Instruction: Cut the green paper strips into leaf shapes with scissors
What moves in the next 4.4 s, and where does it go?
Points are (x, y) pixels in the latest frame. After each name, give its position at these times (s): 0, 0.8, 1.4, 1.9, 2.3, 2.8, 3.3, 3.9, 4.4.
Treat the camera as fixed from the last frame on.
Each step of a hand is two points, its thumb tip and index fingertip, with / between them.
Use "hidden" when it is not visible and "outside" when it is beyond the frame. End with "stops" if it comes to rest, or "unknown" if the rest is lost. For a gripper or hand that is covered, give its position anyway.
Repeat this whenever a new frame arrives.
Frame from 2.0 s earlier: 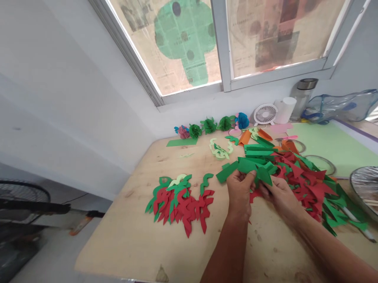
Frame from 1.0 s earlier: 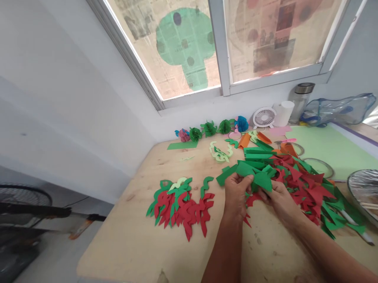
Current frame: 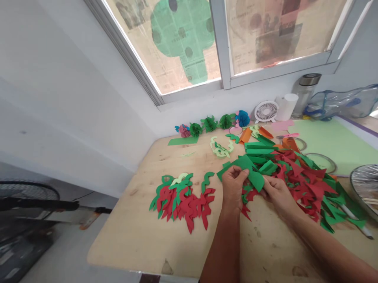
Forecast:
green paper piece: (254, 178) (251, 182) (254, 180) (254, 182) (253, 183) (253, 183) (252, 184) (252, 185) (250, 186)
left hand: (250, 169)/(244, 175) (250, 170)/(248, 173) (254, 171)/(252, 174) (254, 172)/(253, 176) (254, 173)/(252, 177) (254, 174)/(250, 178) (253, 174)/(250, 176) (253, 175)/(249, 177) (252, 175)/(246, 178)

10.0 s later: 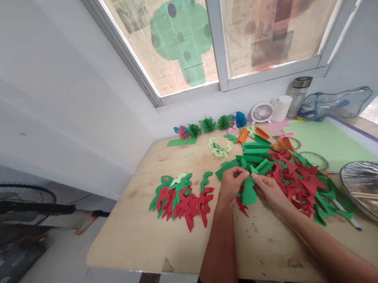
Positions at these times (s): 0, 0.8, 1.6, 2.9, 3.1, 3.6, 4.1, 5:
green paper piece: (249, 190) (251, 186) (237, 188) (243, 200) (244, 198) stops
small dark scissors: (253, 178) (262, 177) (270, 190) (262, 213) stops
left hand: (250, 173)/(247, 176) (253, 173)/(245, 179) (242, 195)/(240, 189) (249, 201)/(252, 205) (251, 199)/(251, 203) (253, 196)/(253, 199) (256, 198)/(254, 200) (254, 200)/(254, 202)
right hand: (252, 174)/(259, 188) (252, 179)/(254, 184) (259, 192)/(262, 197) (261, 205)/(267, 227) (262, 205)/(262, 223) (264, 202)/(265, 221) (265, 202)/(263, 218) (265, 207)/(264, 221)

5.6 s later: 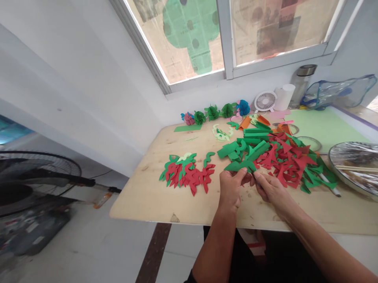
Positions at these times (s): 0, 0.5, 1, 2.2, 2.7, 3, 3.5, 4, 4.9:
green paper piece: (240, 166) (243, 165) (245, 164) (244, 162) (244, 162) (244, 161) (244, 159) stops

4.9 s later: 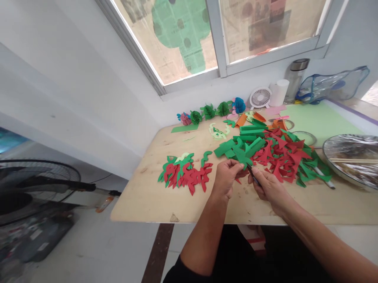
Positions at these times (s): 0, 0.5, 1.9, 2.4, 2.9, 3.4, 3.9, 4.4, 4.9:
green paper piece: (242, 156) (243, 156) (248, 156) (249, 156) (251, 157) (251, 157) (252, 157) (248, 162) (252, 165)
small dark scissors: (251, 172) (251, 172) (251, 170) (251, 170) (251, 170) (251, 170) (251, 169) (251, 169) (277, 170)
left hand: (247, 163)/(240, 167) (246, 163)/(241, 166) (248, 165)/(244, 167) (249, 165)/(245, 168) (250, 166)/(245, 168) (249, 166)/(244, 168) (250, 165)/(245, 166) (250, 164)/(245, 167) (253, 164)/(253, 164)
right hand: (252, 168)/(250, 182) (252, 168)/(250, 181) (252, 167)/(253, 182) (252, 167)/(252, 182) (253, 167)/(253, 183) (252, 166)/(252, 182) (253, 165)/(253, 182) (251, 165)/(253, 180) (277, 160)/(272, 172)

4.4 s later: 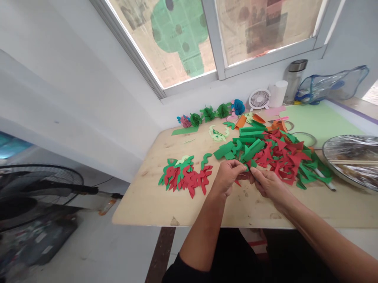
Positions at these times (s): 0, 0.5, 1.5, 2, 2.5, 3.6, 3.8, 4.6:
green paper piece: (247, 164) (252, 167) (249, 170) (246, 167) (249, 158) (254, 159) stops
small dark scissors: (250, 171) (277, 172) (268, 160) (265, 159) (259, 176) (258, 174) (258, 173) (258, 170)
left hand: (249, 167)/(245, 170) (253, 167)/(253, 167) (254, 170)/(252, 172) (242, 170)/(239, 172) (243, 167)/(243, 168) (248, 164)/(250, 167) stops
right hand: (250, 168)/(252, 183) (276, 162)/(271, 175) (256, 164)/(259, 170) (254, 166)/(264, 170) (260, 174)/(256, 187) (258, 169)/(261, 187) (258, 169)/(261, 186) (257, 168)/(258, 184)

